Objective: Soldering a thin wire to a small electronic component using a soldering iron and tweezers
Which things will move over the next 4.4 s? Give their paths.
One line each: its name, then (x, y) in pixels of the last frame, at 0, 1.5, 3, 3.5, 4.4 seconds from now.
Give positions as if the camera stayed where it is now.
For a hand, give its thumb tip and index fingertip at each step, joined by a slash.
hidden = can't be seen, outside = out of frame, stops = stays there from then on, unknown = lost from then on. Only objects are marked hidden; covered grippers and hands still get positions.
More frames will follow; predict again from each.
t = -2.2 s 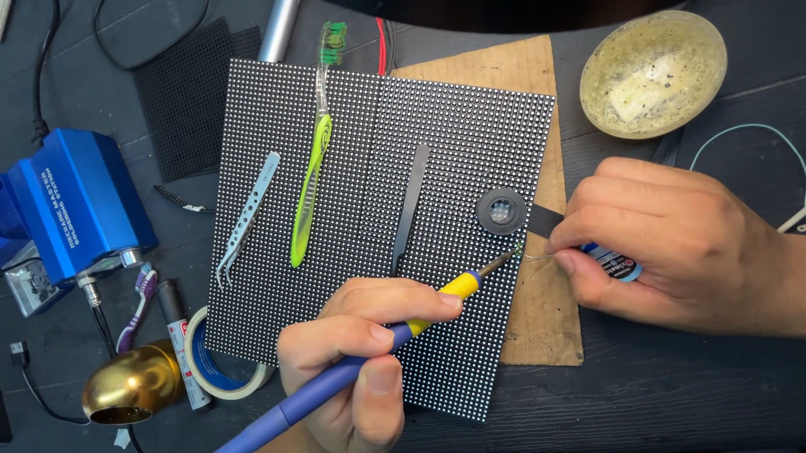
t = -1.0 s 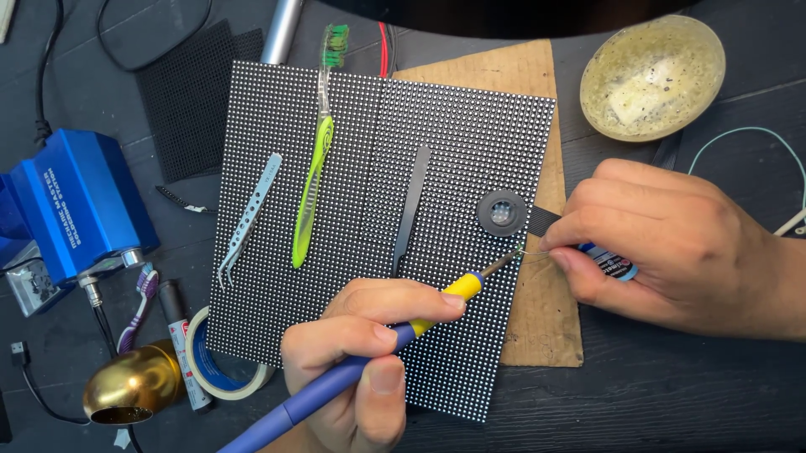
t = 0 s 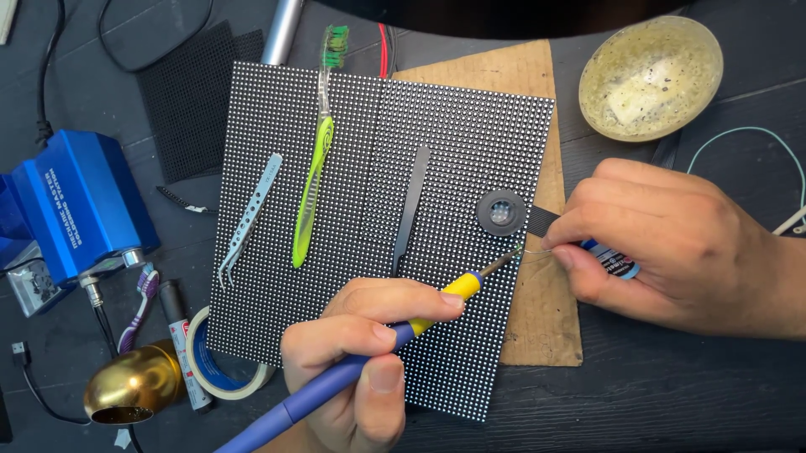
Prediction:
blue and yellow soldering iron: (392, 338) (394, 339) (391, 341) (399, 337) (421, 333)
blue spool of solder wire: (611, 262) (615, 261) (617, 260) (622, 256) (631, 255)
left hand: (386, 355)/(376, 339) (389, 356)/(379, 340) (386, 358)/(376, 342) (390, 354)/(380, 339) (402, 356)/(398, 334)
right hand: (556, 247)/(559, 251) (556, 247)/(559, 251) (559, 246)/(562, 249) (563, 242)/(561, 246) (575, 239)/(579, 244)

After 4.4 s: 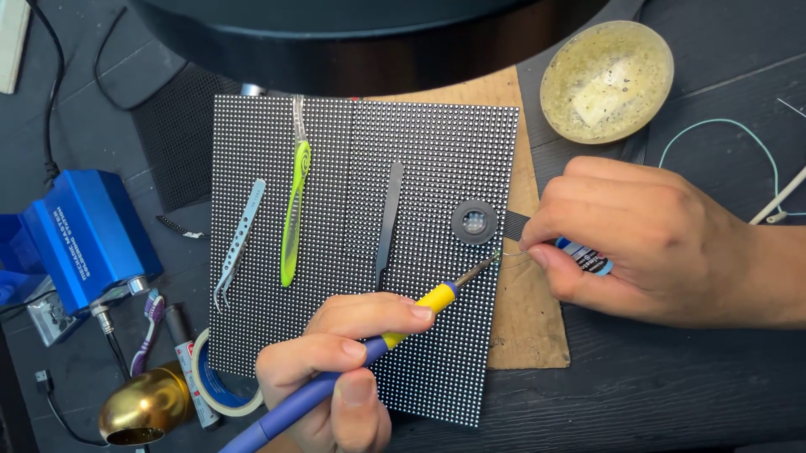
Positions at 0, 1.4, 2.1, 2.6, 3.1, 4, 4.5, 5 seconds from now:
blue and yellow soldering iron: (369, 350) (369, 351) (365, 354) (361, 357) (305, 392) outside outside outside
blue spool of solder wire: (586, 258) (586, 258) (587, 258) (587, 257) (591, 293) (613, 67) (608, 40) (599, 91)
left hand: (351, 373)/(346, 353) (355, 374)/(350, 354) (352, 374)/(348, 354) (350, 379)/(340, 359) (258, 450)/(266, 402) outside outside outside
right hand: (532, 246)/(537, 250) (532, 245)/(537, 250) (530, 248)/(534, 252) (532, 248)/(536, 251) (523, 307)/(543, 290) (544, 149)/(560, 139) (540, 128)/(550, 104) unknown

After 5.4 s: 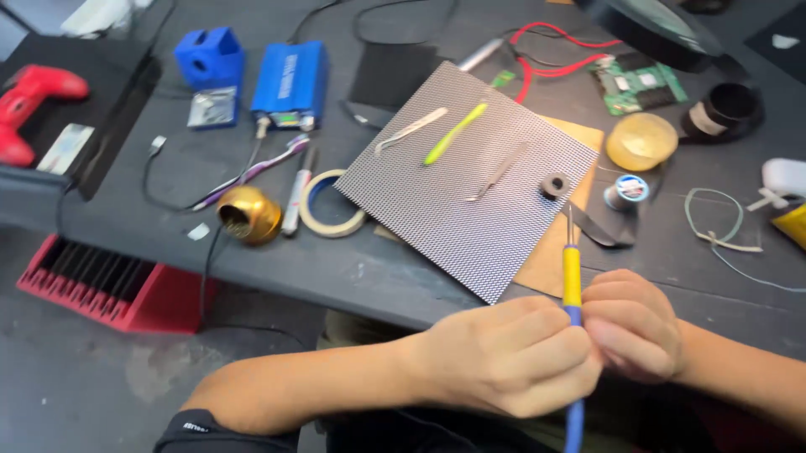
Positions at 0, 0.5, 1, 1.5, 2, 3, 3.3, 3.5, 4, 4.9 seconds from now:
blue and yellow soldering iron: (573, 308) (599, 285) (597, 253) (595, 254) (592, 256) (588, 256) stops
black tweezers: (499, 171) (499, 171) (550, 110) (529, 162) (527, 169) stops
left hand: (585, 352)/(578, 346) (514, 178)/(511, 145) (571, 109)/(574, 119) (557, 149)/(562, 143) (559, 157)/(563, 147) stops
right hand: (594, 346)/(596, 322) (584, 311)/(579, 282) (594, 296)/(595, 278) (597, 269)/(588, 269) (592, 265)/(583, 268) (585, 266)/(576, 264) stops

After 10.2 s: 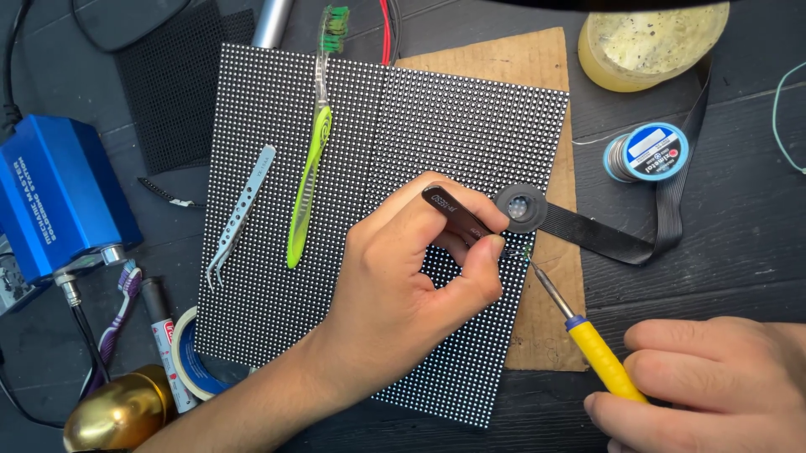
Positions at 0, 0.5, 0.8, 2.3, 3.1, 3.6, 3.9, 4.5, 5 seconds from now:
black tweezers: (465, 216) (466, 219) (468, 219) (478, 246) (486, 272) (472, 240) (470, 233) stops
left hand: (496, 240)/(497, 233) (495, 240)/(496, 236) (496, 238)/(497, 233) (504, 249)/(507, 243) (508, 262)/(512, 252) (500, 246)/(502, 238) stops

